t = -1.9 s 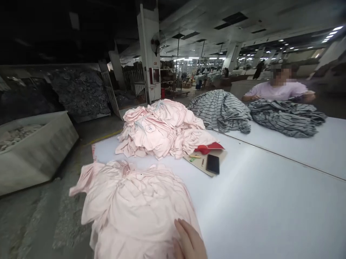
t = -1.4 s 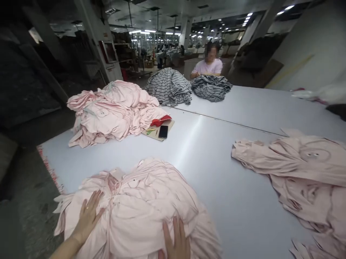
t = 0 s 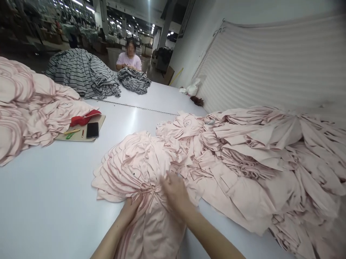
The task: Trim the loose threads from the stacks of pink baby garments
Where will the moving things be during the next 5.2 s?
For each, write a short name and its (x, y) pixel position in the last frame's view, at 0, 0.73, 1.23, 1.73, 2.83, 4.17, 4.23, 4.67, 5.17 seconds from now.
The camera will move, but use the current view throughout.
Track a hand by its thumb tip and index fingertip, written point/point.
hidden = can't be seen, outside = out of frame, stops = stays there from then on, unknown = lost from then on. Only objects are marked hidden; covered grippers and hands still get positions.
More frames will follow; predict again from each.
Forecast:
bundle of pink baby pants: (142, 186) (164, 190) (166, 188) (167, 186) (164, 181) (166, 172) (166, 173) (166, 174) (169, 174)
pink fabric tie strip: (153, 188) (182, 196) (186, 186) (191, 180) hidden hidden hidden hidden hidden
left hand: (141, 192)/(139, 190) (164, 200)/(160, 196) unknown
right hand: (165, 187)/(160, 187) outside (190, 171)/(190, 172) (197, 166)/(193, 168) (191, 169)/(192, 168) (180, 187)/(180, 175) (174, 201)/(177, 186) (170, 221)/(169, 210) (194, 232)/(187, 230)

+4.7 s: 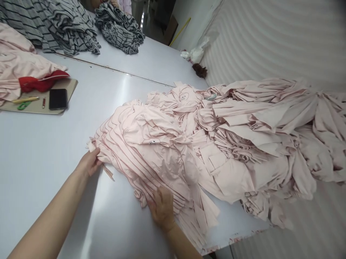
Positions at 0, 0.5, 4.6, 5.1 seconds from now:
bundle of pink baby pants: (150, 155) (152, 155) (146, 148) (146, 148)
stack of pink baby shirts with cartoon patch: hidden hidden (37, 190) (47, 209)
left hand: (101, 149)/(103, 146) (100, 149)/(101, 145) outside outside
right hand: (150, 198)/(151, 188) (172, 207)/(165, 205) (107, 220)/(100, 206) outside/(91, 239)

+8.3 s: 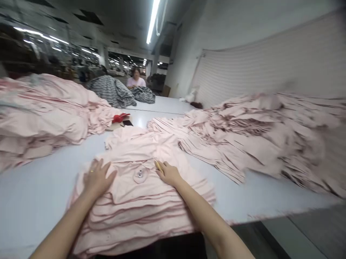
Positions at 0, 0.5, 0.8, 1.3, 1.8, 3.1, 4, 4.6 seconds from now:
small thread snips: (164, 165) (197, 164) (199, 175) (200, 185) (199, 184) (161, 189) (137, 192) (134, 193)
right hand: (156, 171)/(157, 162) (195, 162)/(190, 166) (200, 177)/(199, 177) (201, 185)/(199, 186) (201, 184)/(200, 185) (163, 190)/(162, 189) (138, 193)/(138, 193) (136, 194)/(138, 195)

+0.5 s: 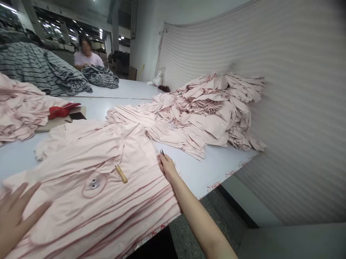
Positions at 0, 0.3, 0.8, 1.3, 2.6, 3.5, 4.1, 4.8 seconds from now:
small thread snips: (163, 155) (165, 167) (167, 176) (166, 174) (122, 198) (86, 216) (83, 218) (82, 216)
right hand: (160, 153)/(157, 158) (166, 168)/(165, 168) (168, 176)/(166, 177) (168, 175)/(167, 176) (125, 199)/(123, 198) (88, 218)/(89, 217) (86, 219)/(89, 219) (84, 219)/(88, 218)

